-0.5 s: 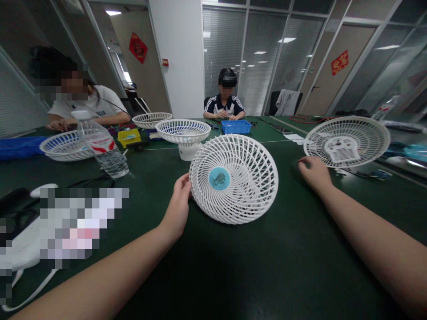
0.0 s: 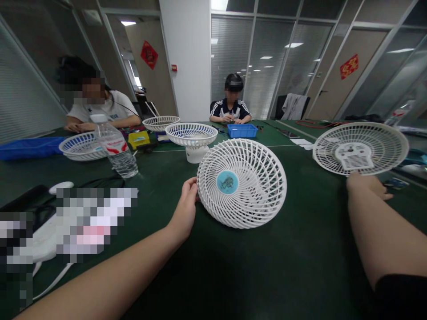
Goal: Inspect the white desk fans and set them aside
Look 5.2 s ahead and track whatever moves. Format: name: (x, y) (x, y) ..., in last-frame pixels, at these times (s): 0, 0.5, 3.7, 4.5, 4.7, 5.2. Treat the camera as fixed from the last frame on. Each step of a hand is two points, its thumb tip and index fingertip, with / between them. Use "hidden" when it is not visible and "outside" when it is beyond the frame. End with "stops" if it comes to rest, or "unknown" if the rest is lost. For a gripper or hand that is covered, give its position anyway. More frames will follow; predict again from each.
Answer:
off-white desk fan body with rear grille: (359, 149) (357, 151) (258, 137) stops
right hand: (355, 172)/(365, 181) (354, 170)/(376, 174) (268, 169)/(269, 168) (271, 213)/(258, 188) (272, 221)/(258, 193) (273, 221)/(258, 197)

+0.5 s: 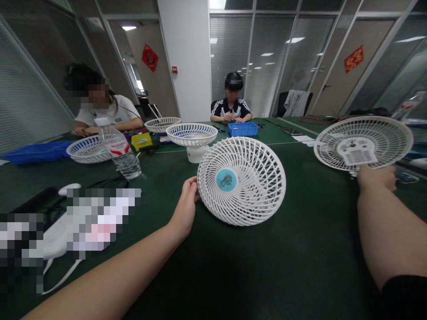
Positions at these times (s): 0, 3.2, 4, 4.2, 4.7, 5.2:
off-white desk fan body with rear grille: (362, 145) (258, 134) stops
right hand: (359, 165)/(383, 169) (269, 166)/(270, 165) (272, 210)/(259, 185) (274, 218)/(259, 190) (274, 218)/(259, 195) (269, 219)/(253, 196)

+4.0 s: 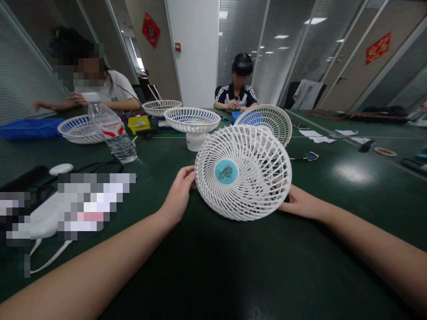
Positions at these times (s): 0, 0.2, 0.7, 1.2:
right hand: (272, 206)/(260, 179) (272, 213)/(260, 184) (273, 213)/(259, 189) (267, 215)/(253, 190)

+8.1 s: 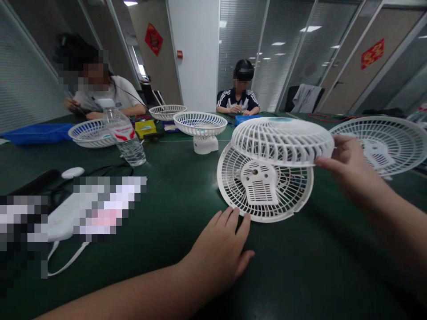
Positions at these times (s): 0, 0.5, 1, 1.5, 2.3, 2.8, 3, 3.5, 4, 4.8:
white spiral front fan grille with blue logo: (282, 140) (272, 158) (262, 170) stops
off-white desk fan body with rear grille: (265, 180) (262, 194) (264, 179) stops
left hand: (254, 256)/(251, 218) (212, 184)/(216, 178) (220, 185)/(220, 178) (218, 183)/(216, 177) (219, 184)/(217, 177) (218, 184)/(216, 176) (217, 184)/(214, 174) (220, 186)/(216, 174) (220, 186)/(216, 171) (220, 190)/(215, 166)
right hand: (312, 159)/(322, 140) (280, 209)/(316, 164) (283, 217)/(299, 187) (292, 208)/(306, 182) (290, 205)/(304, 172) (290, 204)/(300, 174) (289, 207)/(301, 176) (288, 208)/(301, 176) (289, 205)/(300, 179) (304, 199)/(321, 168)

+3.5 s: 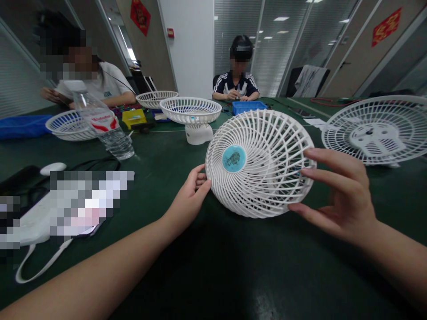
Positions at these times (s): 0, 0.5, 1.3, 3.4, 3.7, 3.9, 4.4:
white desk fan body with rear grille: (374, 132) (374, 132) (374, 132) (278, 106) (272, 102) stops
left hand: (211, 180)/(208, 166) (211, 180)/(208, 163) (212, 185)/(205, 158) (221, 204)/(237, 180) (221, 205)/(237, 181) (221, 205)/(236, 182) (219, 204)/(233, 180)
right hand: (288, 205)/(307, 169) (289, 201)/(304, 171) (307, 194)/(333, 158) (287, 142)/(289, 142) unknown

